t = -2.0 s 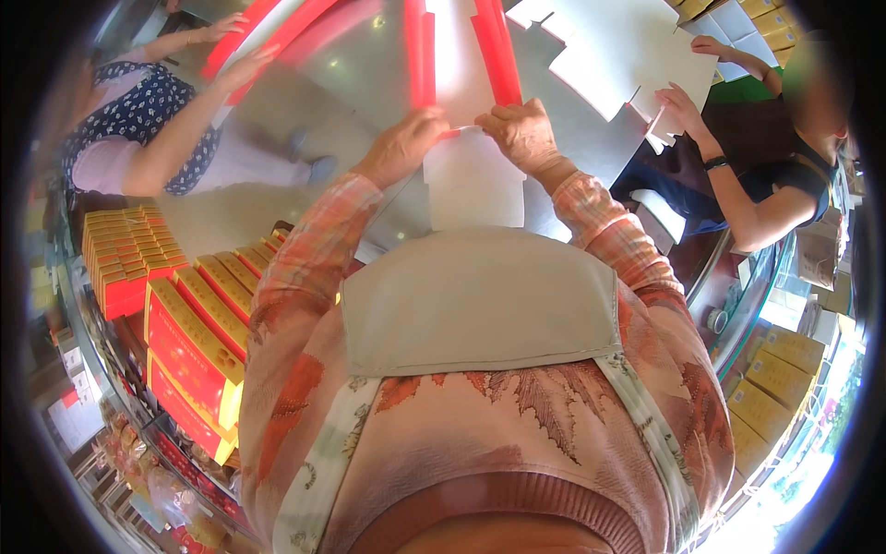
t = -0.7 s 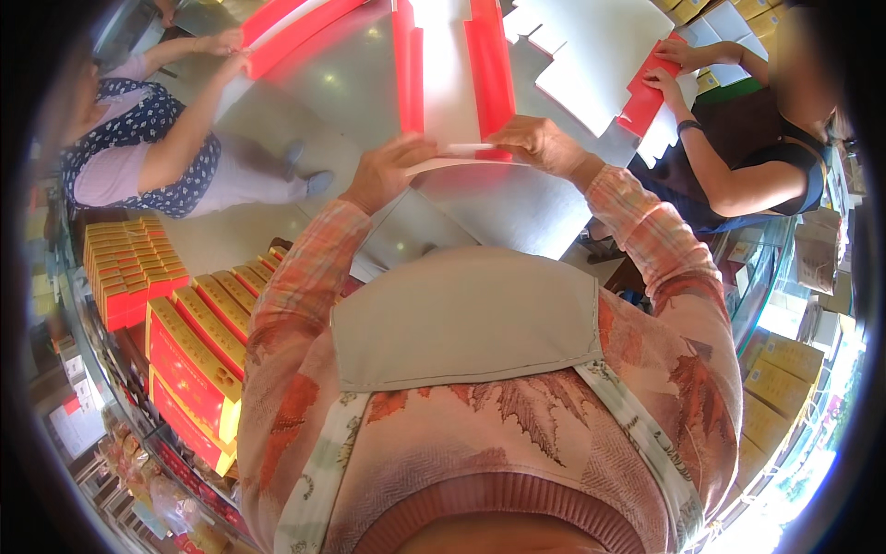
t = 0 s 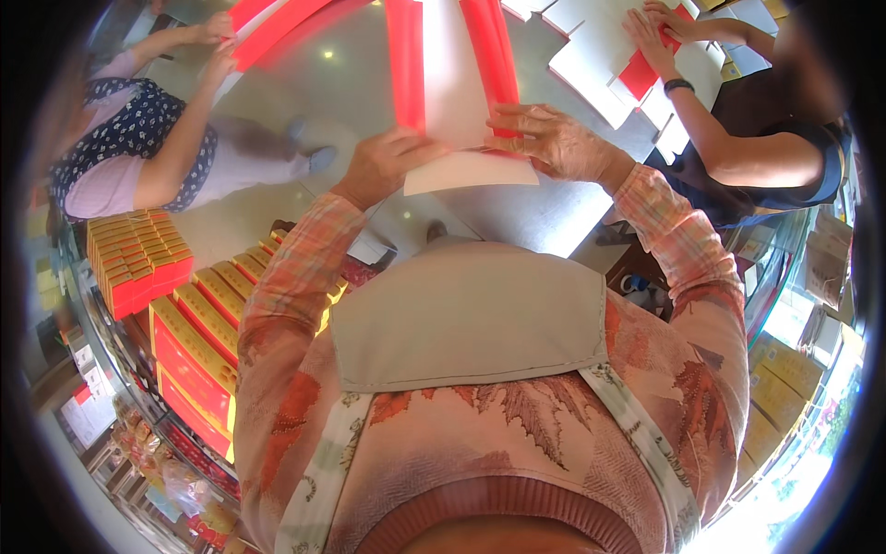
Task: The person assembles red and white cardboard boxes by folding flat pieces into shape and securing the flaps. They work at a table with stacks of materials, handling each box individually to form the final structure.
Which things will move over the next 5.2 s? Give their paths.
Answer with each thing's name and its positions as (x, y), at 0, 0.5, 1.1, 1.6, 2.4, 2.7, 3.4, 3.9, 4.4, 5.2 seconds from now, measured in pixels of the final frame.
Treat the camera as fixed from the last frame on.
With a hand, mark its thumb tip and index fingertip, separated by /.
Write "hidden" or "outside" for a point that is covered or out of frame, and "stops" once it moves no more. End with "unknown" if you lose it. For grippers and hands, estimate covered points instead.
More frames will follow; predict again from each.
red and white cardboard box: (453, 83) (458, 88) (457, 75) (455, 75) (446, 67) (446, 66) (456, 79) (461, 79) (451, 91) (435, 103)
left hand: (429, 161)/(442, 145) (429, 184)/(452, 168) (441, 148)/(434, 131) (444, 149)/(442, 115) (501, 125)/(513, 119) (497, 119)/(511, 118) (449, 173)/(440, 159) (458, 171)/(452, 164) (450, 225)/(459, 192) (458, 219)/(450, 184)
right hand: (527, 151)/(487, 138) (526, 179)/(512, 172) (509, 152)/(513, 141) (508, 153)/(515, 123) (500, 161)/(502, 118) (502, 153)/(500, 112) (493, 164)/(497, 143) (501, 161)/(499, 157) (488, 187)/(489, 186) (492, 187)/(479, 188)

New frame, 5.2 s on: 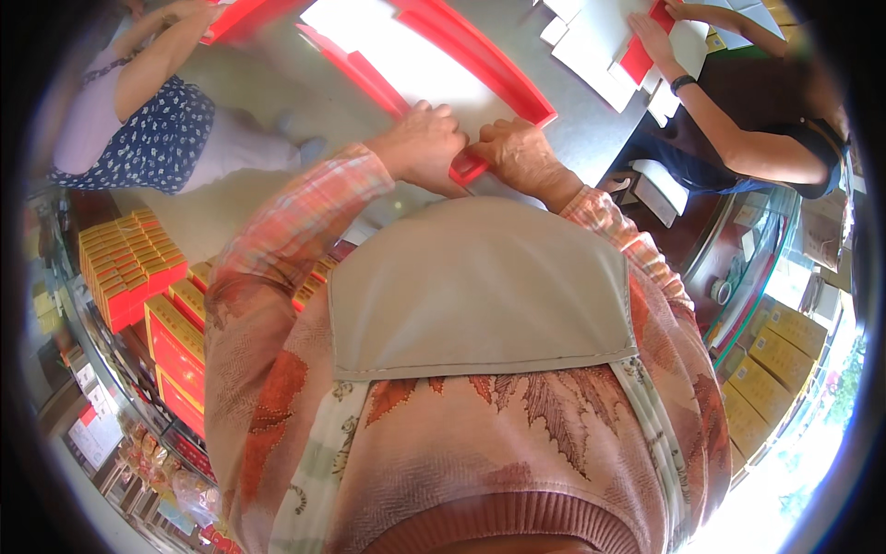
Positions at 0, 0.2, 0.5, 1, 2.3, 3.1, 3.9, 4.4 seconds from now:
red and white cardboard box: (426, 76) (426, 79) (424, 81) (440, 85) (400, 94) (403, 87) (414, 96) (421, 89)
left hand: (457, 188)/(446, 155) (453, 191)/(446, 157) (448, 190)/(448, 167) (443, 180)/(440, 164) (418, 193)/(402, 179) (418, 193)/(401, 181) (406, 190)/(397, 179) (408, 191)/(401, 173)
right hand: (489, 156)/(476, 158) (485, 165)/(471, 162) (478, 168)/(476, 162) (479, 166)/(469, 160) (462, 120)/(440, 100) (491, 75)/(462, 53) (491, 124)/(468, 106) (454, 191)/(428, 179)

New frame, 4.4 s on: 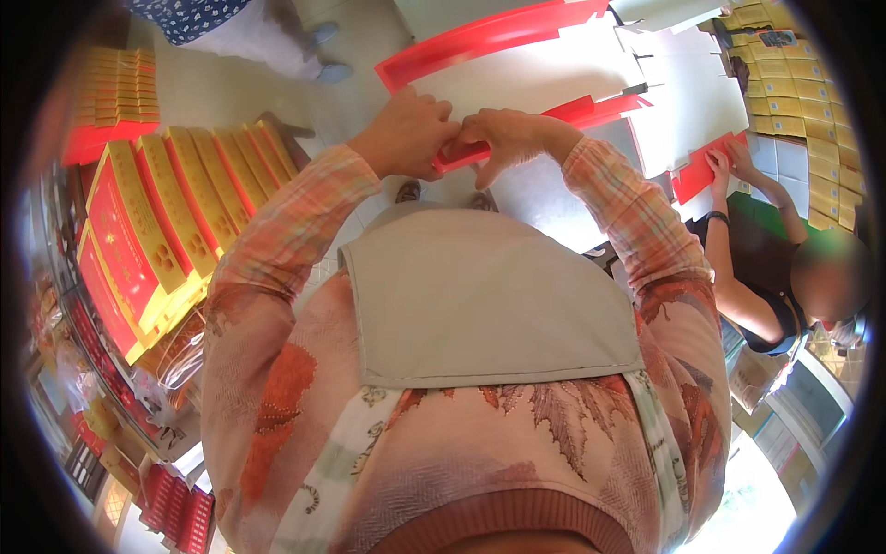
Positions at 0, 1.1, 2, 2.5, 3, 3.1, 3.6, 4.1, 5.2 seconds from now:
red and white cardboard box: (505, 80) (505, 53) (519, 75) (527, 60) (531, 55) (532, 55) (529, 60) (523, 64) (530, 58)
left hand: (435, 161)/(440, 143) (423, 124)/(450, 83) (444, 118)/(464, 114) (482, 102)/(479, 97) (485, 98)/(486, 99) (486, 101)/(487, 101) (480, 109)/(510, 97) (468, 107)/(492, 103) (454, 99)/(497, 108)
right hand: (482, 186)/(458, 161) (567, 124)/(573, 122) (575, 142)/(560, 120) (548, 120)/(560, 121) (548, 115)/(561, 123) (548, 110)/(563, 120) (545, 126)/(545, 118) (544, 127)/(537, 118) (557, 145)/(549, 130)

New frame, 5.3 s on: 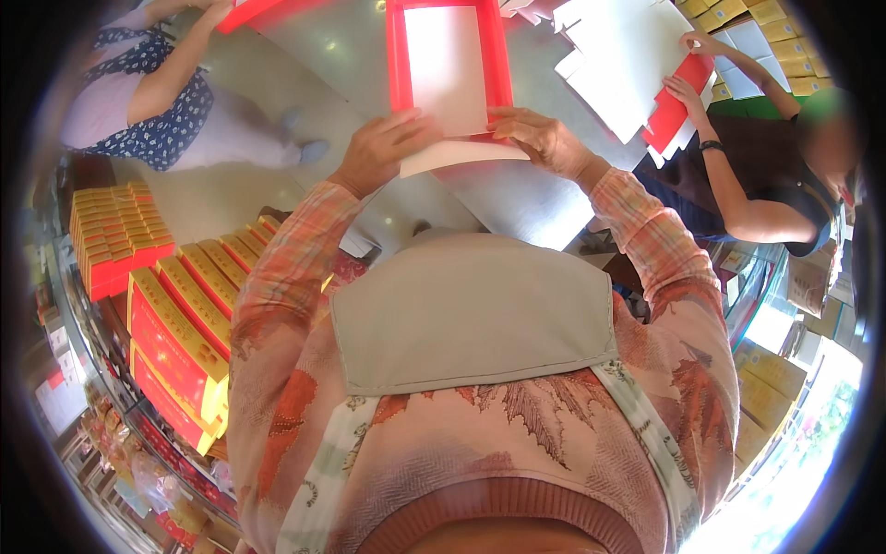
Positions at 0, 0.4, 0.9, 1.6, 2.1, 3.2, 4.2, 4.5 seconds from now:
red and white cardboard box: (447, 72) (439, 72) (442, 83) (443, 74) (440, 75) (416, 91) (434, 99) (431, 101)
left hand: (400, 140)/(438, 130) (417, 159)/(433, 140) (423, 160)/(420, 144) (429, 129)/(433, 91) (457, 146)/(450, 116) (460, 136)/(451, 117) (446, 180)/(442, 176) (444, 209)/(441, 179)
right hand: (518, 142)/(496, 132) (516, 144)/(497, 130) (499, 150)/(499, 136) (496, 134)/(504, 106) (495, 148)/(493, 120) (489, 140)/(487, 116) (481, 167)/(472, 167) (490, 171)/(475, 171)

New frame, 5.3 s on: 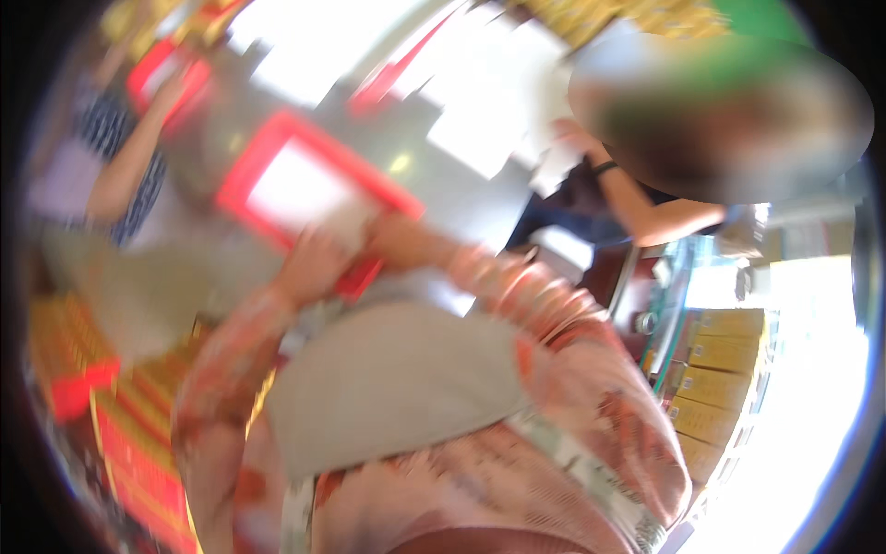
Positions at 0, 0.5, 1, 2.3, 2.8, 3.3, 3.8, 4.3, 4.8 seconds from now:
red and white cardboard box: (316, 197) (324, 209) (317, 209) (375, 199) (381, 198) (382, 199) (380, 208) stops
left hand: (348, 261)/(351, 245) (342, 295)/(345, 282) (336, 285)/(344, 286) (335, 289)/(333, 273) (337, 287)/(332, 275) (339, 284)/(336, 274) (322, 297)/(329, 277) (324, 292)/(326, 272) (329, 290)/(329, 265)
right hand: (378, 262)/(367, 260) (380, 286)/(366, 276) (375, 282)/(366, 280) (371, 266)/(368, 247) (369, 269)/(360, 250) (363, 279)/(355, 261) (371, 290)/(354, 275) (360, 301)/(329, 285) (354, 301)/(325, 281)

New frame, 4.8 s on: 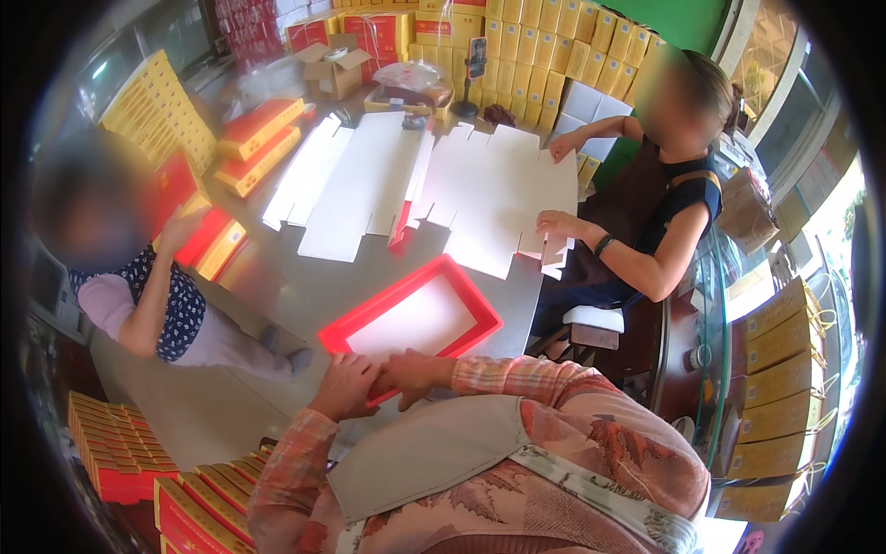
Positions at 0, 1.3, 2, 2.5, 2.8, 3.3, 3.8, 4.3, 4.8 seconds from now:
red and white cardboard box: (410, 324) (328, 334) (300, 172) (295, 119) (258, 132) (274, 167) (274, 176) stops
stack of flat white box blanks: (354, 180) (354, 180) (354, 180) (354, 180) (354, 180) (354, 180) (354, 180) (343, 224) (345, 251)
left hand: (379, 401)/(376, 380) (385, 402)/(376, 399) (317, 242)/(313, 237) (293, 164)/(296, 158) (258, 161)/(263, 149) (286, 208)/(272, 206) (275, 225)/(269, 221) (264, 289)/(263, 284) (280, 332)/(269, 318)
right hand: (403, 408)/(375, 395) (444, 337)/(439, 316) (450, 336)/(444, 319) (451, 339)/(446, 322) (450, 340)/(443, 321) (449, 341)/(442, 319) (439, 329)/(433, 311) (449, 292)/(455, 273) (437, 297)/(440, 267)

